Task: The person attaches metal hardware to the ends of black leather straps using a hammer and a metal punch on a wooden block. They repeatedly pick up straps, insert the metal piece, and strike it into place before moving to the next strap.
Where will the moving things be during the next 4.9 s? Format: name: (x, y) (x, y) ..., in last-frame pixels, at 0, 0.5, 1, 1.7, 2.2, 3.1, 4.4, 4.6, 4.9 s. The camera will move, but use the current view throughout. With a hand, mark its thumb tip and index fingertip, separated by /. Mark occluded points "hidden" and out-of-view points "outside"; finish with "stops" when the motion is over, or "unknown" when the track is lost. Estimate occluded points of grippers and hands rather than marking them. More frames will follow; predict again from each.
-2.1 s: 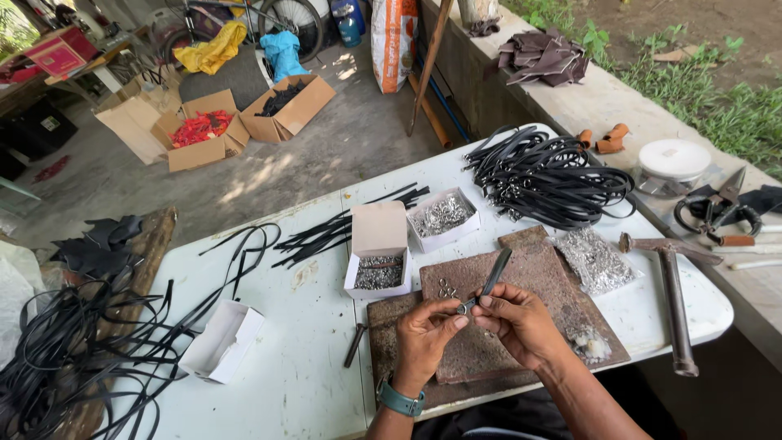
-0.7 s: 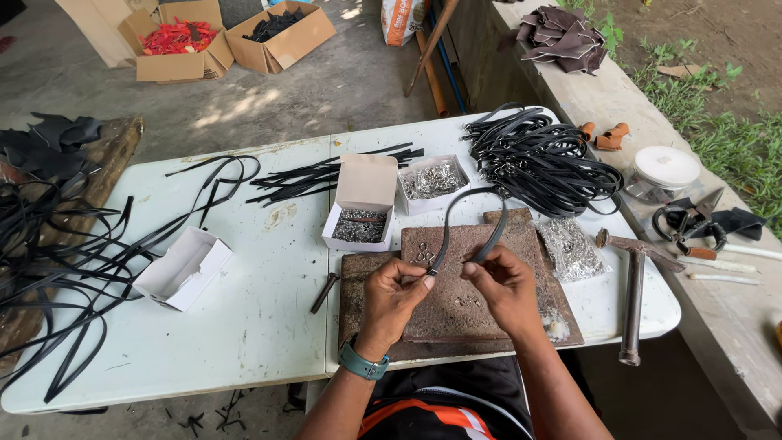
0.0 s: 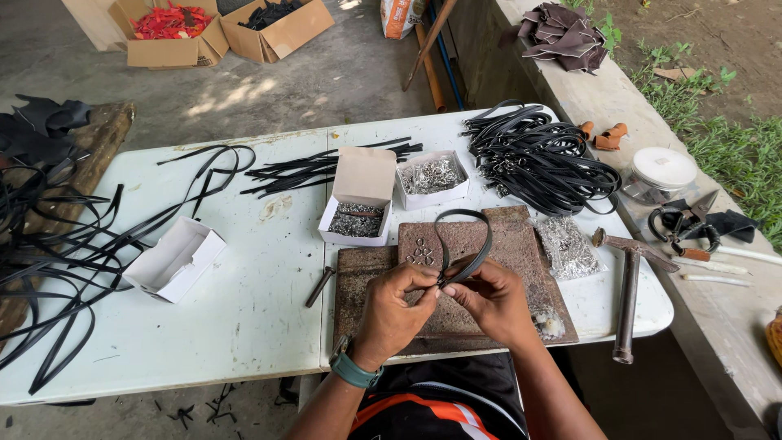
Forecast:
black leather strap with metal ring: (468, 244) (475, 252) (495, 271) (497, 264) (492, 279) (470, 273) (438, 304) (435, 310) (425, 306)
left hand: (439, 292)/(434, 284) (437, 303)/(438, 291) (444, 296)/(441, 292) (433, 310)/(434, 296) (432, 305)/(438, 290) (426, 308)/(425, 297) (379, 316)/(381, 308) (373, 326)/(379, 320) (372, 336)/(375, 324)
right hand: (449, 292)/(449, 279) (447, 305)/(447, 281) (458, 298)/(467, 294) (445, 308)/(458, 298) (443, 307)/(452, 300) (436, 302)/(458, 287) (487, 307)/(481, 301) (513, 317)/(499, 303) (581, 240)/(582, 237)

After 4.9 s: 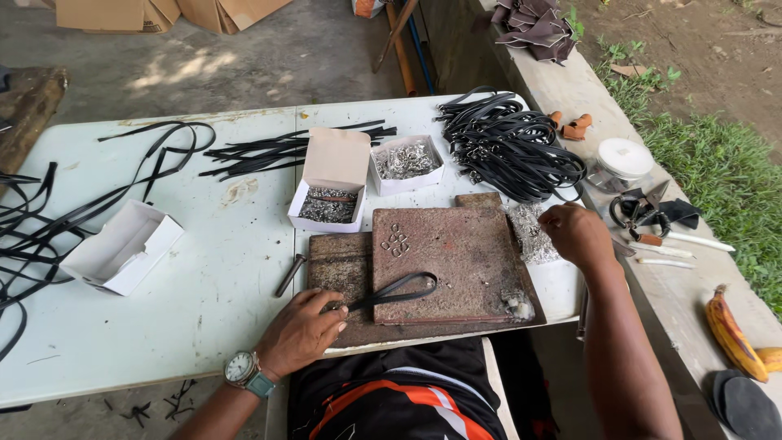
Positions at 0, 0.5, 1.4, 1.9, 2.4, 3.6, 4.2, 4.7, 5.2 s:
black leather strap with metal ring: (393, 292) (381, 296) (376, 306) (368, 294) (400, 284) (391, 266) (393, 270) (400, 273) (399, 275)
left hand: (340, 326)/(343, 313) (334, 317)/(333, 311) (330, 318)/(329, 315) (327, 311)/(322, 307) (315, 303)/(313, 308) (316, 317)/(312, 320) (316, 317)/(313, 315) (322, 316)/(317, 312) (316, 305)/(307, 306)
right hand: (542, 222)/(543, 219) (391, 196)/(387, 191) (322, 200)/(323, 195) (326, 269)/(324, 267) (333, 307)/(320, 294) (327, 310)/(319, 296) (332, 307)/(316, 289) (351, 316)/(343, 314) (355, 321)/(335, 311)

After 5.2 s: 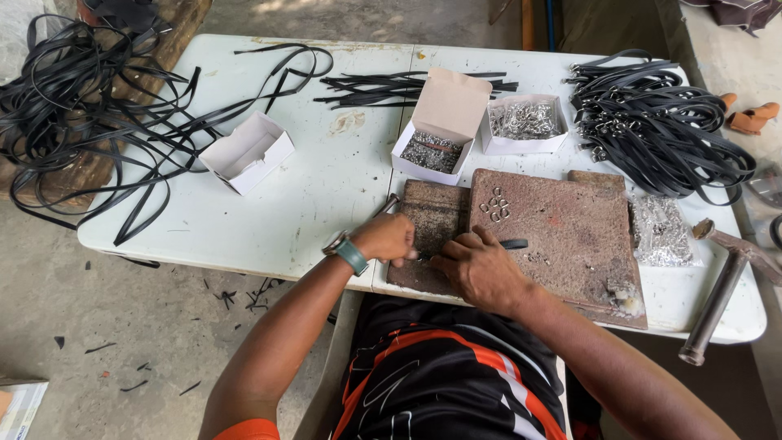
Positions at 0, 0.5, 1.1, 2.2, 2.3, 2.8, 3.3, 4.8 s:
black leather strap with metal ring: (508, 244) (508, 251) (515, 252) (483, 270) (483, 270) (483, 270) (483, 270) (471, 259)
metal hammer: (722, 288) (722, 288) (722, 288) (711, 222) (692, 206) outside (602, 238) (754, 288)
metal punch: (387, 205) (384, 210) (419, 242) (427, 261) (429, 260) (420, 254) (416, 260) (388, 204)
left hand: (414, 251)/(404, 249) (381, 220)/(372, 222) (424, 261)/(421, 245) (434, 270)/(431, 256) (433, 269)/(432, 254) (424, 265)/(422, 251) (424, 262)/(420, 254) (407, 223)/(390, 207)
right hand: (453, 276)/(434, 261) (448, 279)/(433, 262) (448, 284)/(436, 264) (667, 237)/(688, 226) (637, 216)/(664, 211) (758, 96)/(773, 101) (591, 254)/(610, 229) (506, 254)/(522, 230)

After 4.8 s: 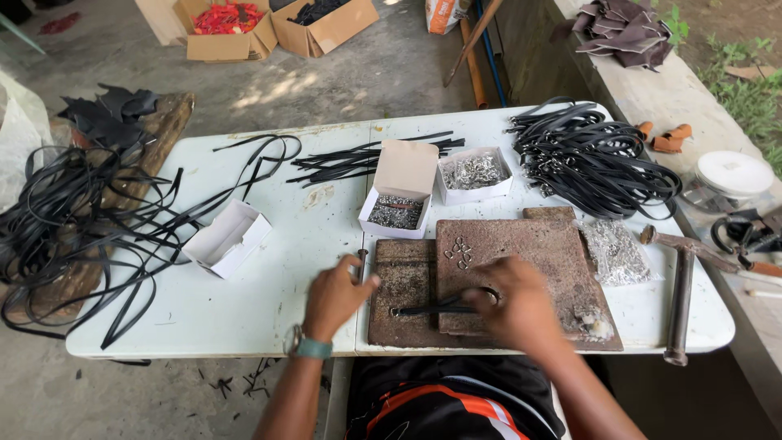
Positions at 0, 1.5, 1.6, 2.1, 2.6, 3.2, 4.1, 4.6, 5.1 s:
black leather strap with metal ring: (440, 307) (465, 287) (471, 285) (470, 298) (479, 298) (587, 159) hidden hidden hidden
white lidded box of rivets: (397, 205) (397, 205) (397, 205) (397, 205) (397, 205) (397, 205) (396, 224) (398, 238) (393, 226)
bunch of straight black leather straps: (367, 159) (367, 159) (367, 159) (367, 159) (367, 159) (367, 159) (367, 159) (370, 174) (365, 159)
left hand: (377, 282)/(360, 269) (439, 305)/(442, 287) (442, 310)/(441, 282) (447, 305)/(442, 289) (451, 307)/(445, 290) (426, 272)/(419, 254) (405, 235)/(398, 226) (409, 268)/(403, 257) (398, 241)/(390, 230)
right hand: (470, 297)/(480, 272) (456, 295)/(447, 282) (458, 293)/(452, 279) (458, 311)/(453, 291) (499, 304)/(488, 288) (576, 178)/(590, 149) (401, 177)/(407, 157) (408, 186)/(407, 158) (400, 150)/(398, 145)

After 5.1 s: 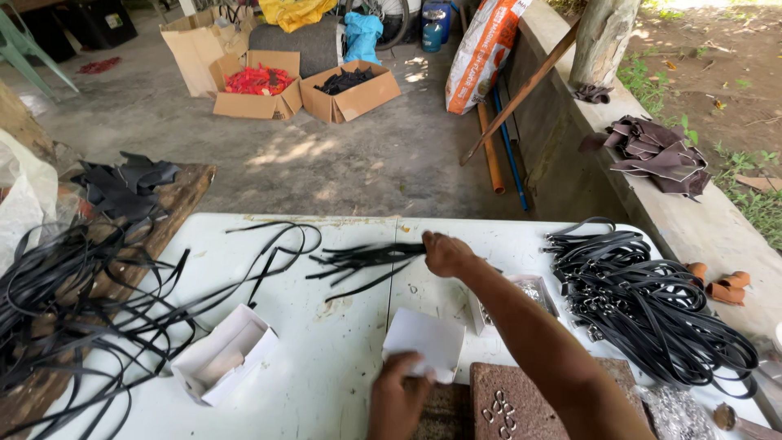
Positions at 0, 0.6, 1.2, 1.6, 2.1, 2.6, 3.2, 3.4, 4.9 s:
white lidded box of rivets: (423, 346) (423, 346) (423, 346) (433, 351) (432, 345) (453, 373) stops
bunch of straight black leather straps: (393, 255) (363, 343) (385, 340) (397, 325) (401, 287) (423, 328) (516, 339) (559, 290) (570, 383)
left hand: (433, 374)/(422, 354) (387, 340)/(386, 330) (400, 381)/(391, 368) (405, 379)/(396, 356) (426, 304)/(422, 277) (423, 278)/(433, 277) (552, 306)/(551, 307) (591, 251)/(587, 254) outside/(552, 406)
right hand: (433, 250)/(430, 242) (420, 298)/(410, 292) (419, 283)/(416, 285) (512, 320)/(503, 318) (573, 393)/(559, 368) (673, 429)/(622, 393) outside outside outside/(625, 423)

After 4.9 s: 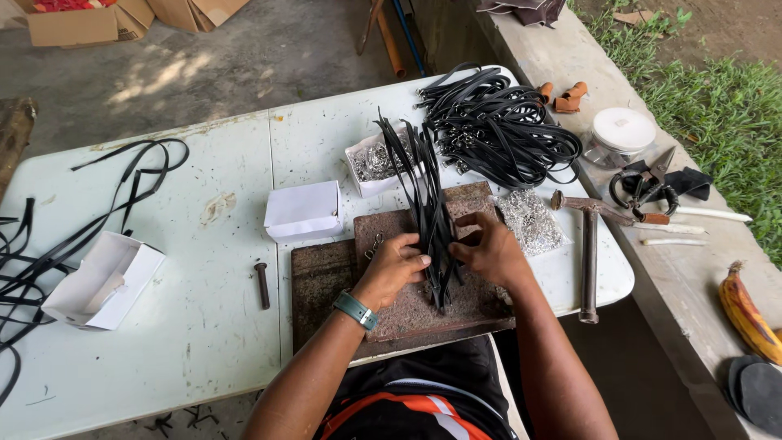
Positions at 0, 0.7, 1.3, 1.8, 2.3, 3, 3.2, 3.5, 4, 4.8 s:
bunch of straight black leather straps: (428, 214) (431, 212) (426, 211) (432, 212) (444, 220) (433, 221) (439, 219) (437, 215) (430, 220) (430, 220)
left hand: (427, 259)/(417, 236) (405, 271)/(394, 247) (414, 273)/(419, 270) (423, 284)/(419, 283) (449, 298)/(444, 282) (465, 225)/(485, 221) (479, 227)/(482, 231) (471, 218)/(479, 219) (225, 274)/(222, 272) (280, 240)/(288, 206)
right hand: (451, 248)/(460, 227) (473, 246)/(483, 221) (470, 268)/(461, 259) (444, 270)/(451, 267) (499, 301)/(500, 273) (491, 266)/(494, 257) (485, 268)/(493, 259) (503, 283)/(510, 277) (581, 266)/(593, 258) (374, 294)/(367, 287)

